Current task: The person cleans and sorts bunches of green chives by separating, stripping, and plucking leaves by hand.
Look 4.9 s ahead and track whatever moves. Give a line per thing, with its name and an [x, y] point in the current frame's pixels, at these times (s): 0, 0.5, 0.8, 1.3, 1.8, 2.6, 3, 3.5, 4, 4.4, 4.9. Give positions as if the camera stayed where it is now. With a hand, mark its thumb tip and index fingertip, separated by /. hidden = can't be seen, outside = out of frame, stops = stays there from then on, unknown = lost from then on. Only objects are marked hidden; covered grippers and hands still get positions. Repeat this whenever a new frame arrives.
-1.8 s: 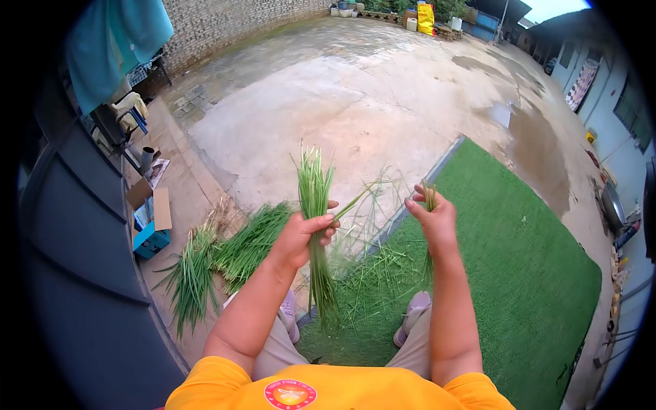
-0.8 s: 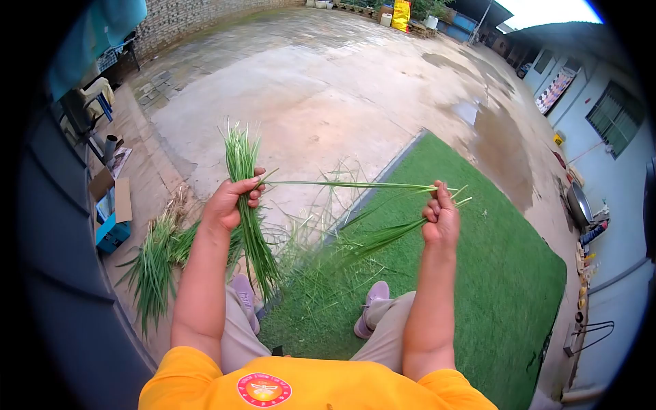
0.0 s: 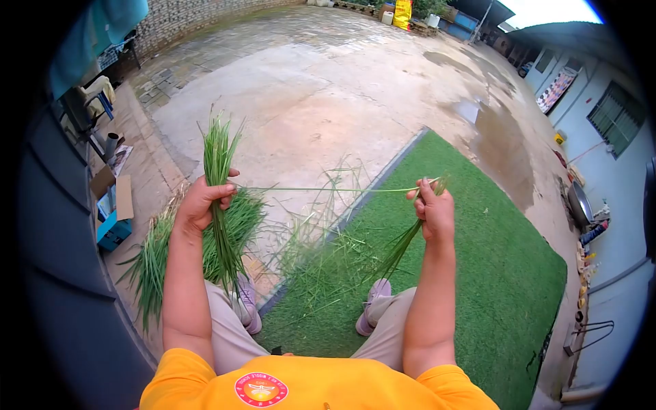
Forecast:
thick bunch of green chives: [218, 200] [189, 205] [209, 202] [279, 207] [256, 191] [313, 220] [311, 224] [290, 214] [224, 199] [217, 198] [267, 201]
thin bunch of green chives: [414, 228] [410, 228] [417, 213] [363, 235] [360, 234] [351, 244] [346, 242] [365, 230] [404, 226] [413, 225] [393, 224]
left hand: [232, 187]/[235, 174] [190, 179]/[193, 168] [222, 188]/[223, 177] [296, 207]/[298, 194] [266, 181]/[267, 169] [322, 234]/[330, 223] [318, 236]/[327, 221] [303, 207]/[307, 203] [224, 170]/[225, 164] [207, 167]/[210, 165] [284, 195]/[286, 191]
right hand: [425, 178]/[421, 184] [390, 206]/[388, 197] [421, 180]/[414, 181] [351, 194]/[345, 197] [352, 237]/[353, 233] [320, 219]/[321, 216] [320, 212]/[321, 212] [367, 184]/[364, 185] [445, 181]/[439, 181] [449, 183]/[442, 184] [425, 178]/[419, 175]

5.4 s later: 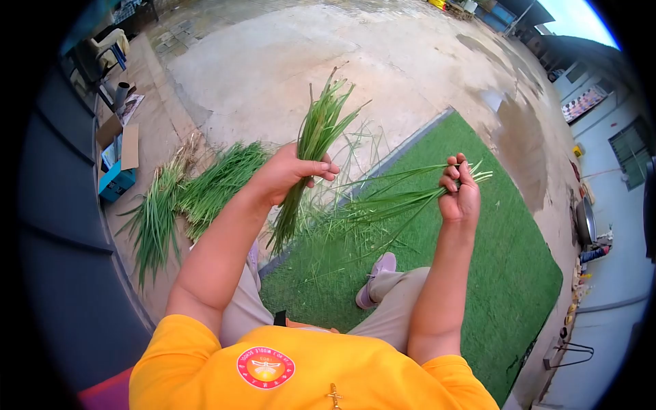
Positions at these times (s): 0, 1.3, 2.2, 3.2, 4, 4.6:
thick bunch of green chives: [306, 164] [362, 219] [364, 226] [295, 160] [343, 180] [344, 176]
thin bunch of green chives: [415, 198] [426, 195] [419, 185] [428, 189] [429, 200] [429, 200]
left hand: [328, 167]/[329, 162] [381, 238]/[378, 236] [361, 250]/[358, 248] [318, 148]/[320, 147] [357, 199]/[362, 190] [361, 190]/[363, 187]
right hand: [465, 162]/[458, 156] [468, 163]/[461, 157] [477, 167]/[473, 161] [478, 175]/[476, 169] [469, 167]/[472, 159] [465, 167]/[467, 158]

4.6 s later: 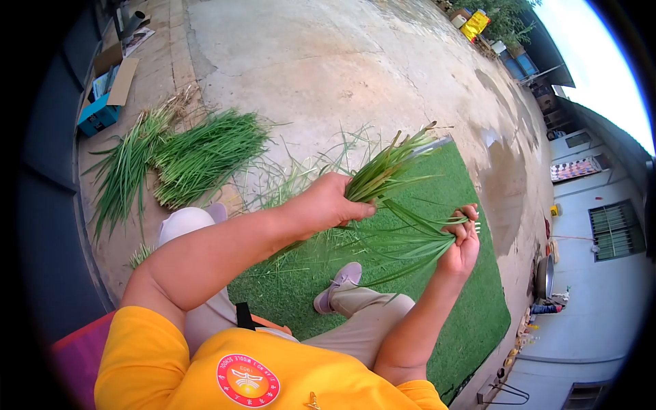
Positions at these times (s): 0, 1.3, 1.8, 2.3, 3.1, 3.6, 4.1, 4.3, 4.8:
thick bunch of green chives: [359, 190] [303, 133] [345, 195] [358, 208] [230, 101] [237, 108] [291, 118] [349, 175] [361, 203]
thin bunch of green chives: [428, 234] [415, 218] [415, 214] [415, 217] [425, 215] [422, 218] [401, 232] [371, 230] [394, 209]
left hand: [374, 211]/[374, 206] [333, 148]/[333, 144] [364, 219]/[359, 216] [359, 232]/[365, 231] [254, 66]/[256, 70] [263, 84]/[264, 81] [318, 122]/[321, 118] [376, 193]/[376, 185] [375, 224]/[374, 208]
right hand: [473, 213]/[478, 205] [471, 213]/[474, 209] [463, 208]/[463, 201] [461, 208]/[461, 202] [477, 222]/[479, 218] [477, 220]/[478, 216] [446, 198]/[439, 191] [411, 188]/[401, 183] [422, 186]/[414, 179]

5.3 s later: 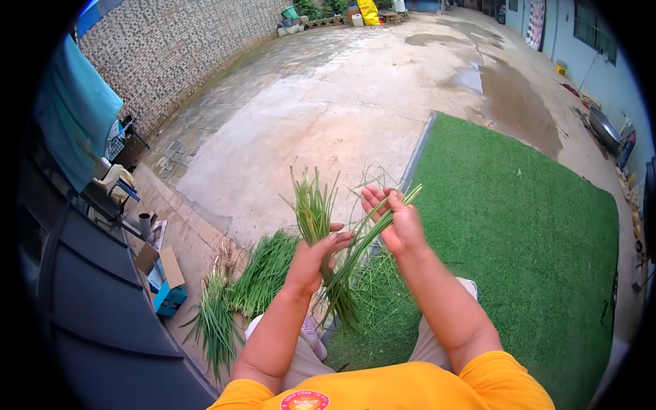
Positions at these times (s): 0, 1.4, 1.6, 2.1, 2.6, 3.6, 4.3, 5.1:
thick bunch of green chives: [321, 244] [320, 244] [319, 245] [302, 251] [308, 248] [335, 234] [306, 252] [289, 249]
thin bunch of green chives: [369, 236] [369, 241] [373, 244] [403, 219] [405, 218] [386, 235] [395, 218] [425, 209]
left hand: [334, 235]/[338, 227] [334, 238]/[332, 240] [335, 241]/[332, 243] [309, 235]/[311, 236] [319, 236]/[322, 237] [351, 238]/[351, 239] [316, 240]/[317, 243] [295, 229]/[298, 230]
right hand: [392, 190]/[382, 189] [351, 211]/[352, 213] [363, 204]/[363, 207] [382, 182]/[390, 176] [433, 161]/[424, 161] [361, 207]/[364, 208] [372, 194]/[375, 182] [429, 165]/[428, 161]

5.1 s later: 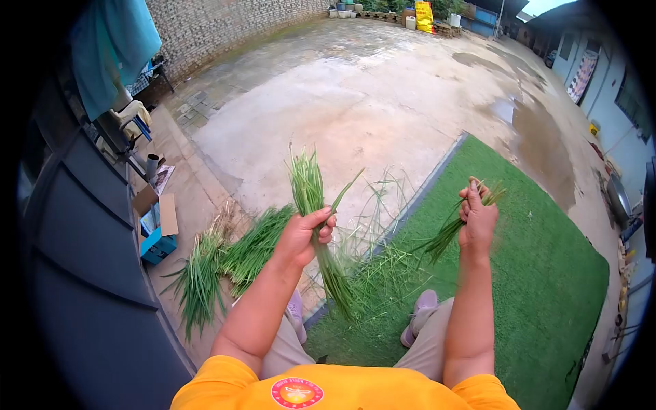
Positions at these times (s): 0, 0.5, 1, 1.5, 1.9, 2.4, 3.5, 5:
thick bunch of green chives: [316, 228] [327, 222] [282, 222] [355, 231] [360, 230] [319, 217] [344, 232] [334, 211]
thin bunch of green chives: [456, 223] [433, 231] [458, 230] [435, 237] [430, 240] [459, 232] [450, 235] [434, 250]
left hand: [328, 209]/[329, 211] [343, 216]/[342, 214] [285, 193]/[287, 192] [375, 232]/[377, 226] [377, 247]/[378, 242] [335, 229]/[335, 229] [355, 246]/[357, 243] [338, 216]/[330, 209]
right hand: [472, 184]/[470, 180] [467, 185]/[459, 185] [494, 192]/[487, 189] [460, 193]/[452, 192] [446, 195]/[439, 196] [493, 195]/[485, 193] [489, 199]/[482, 195] [449, 203]/[443, 206]

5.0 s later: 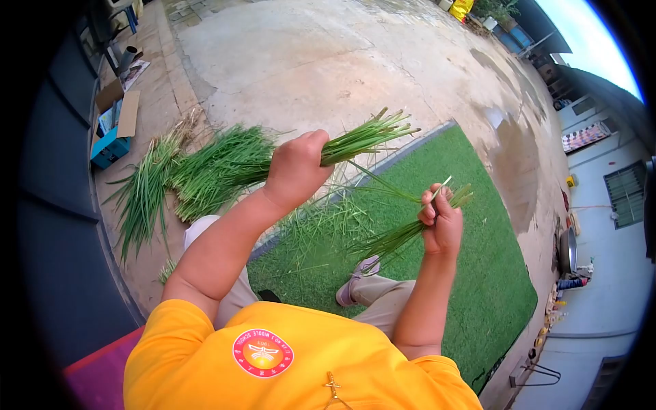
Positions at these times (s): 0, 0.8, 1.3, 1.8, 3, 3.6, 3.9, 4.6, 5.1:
thick bunch of green chives: [326, 154] [308, 154] [330, 174] [347, 188] [326, 170] [333, 181] [277, 119] [339, 176] [318, 151]
thin bunch of green chives: [412, 228] [413, 218] [402, 223] [389, 228] [372, 231] [374, 228] [399, 222] [428, 202] [420, 213]
left hand: [328, 160]/[323, 149] [311, 180]/[324, 162] [348, 197]/[350, 190] [347, 208]/[351, 200] [323, 181]/[327, 172] [344, 197]/[342, 192] [301, 123]/[299, 109] [352, 192]/[355, 186] [339, 166]/[345, 163]
right hand: [443, 189]/[436, 189] [442, 184]/[432, 184] [428, 186]/[416, 188] [405, 187]/[393, 191] [351, 219]/[350, 212] [358, 213]/[355, 199] [412, 185]/[406, 181] [474, 195]/[474, 187] [483, 195]/[481, 188]

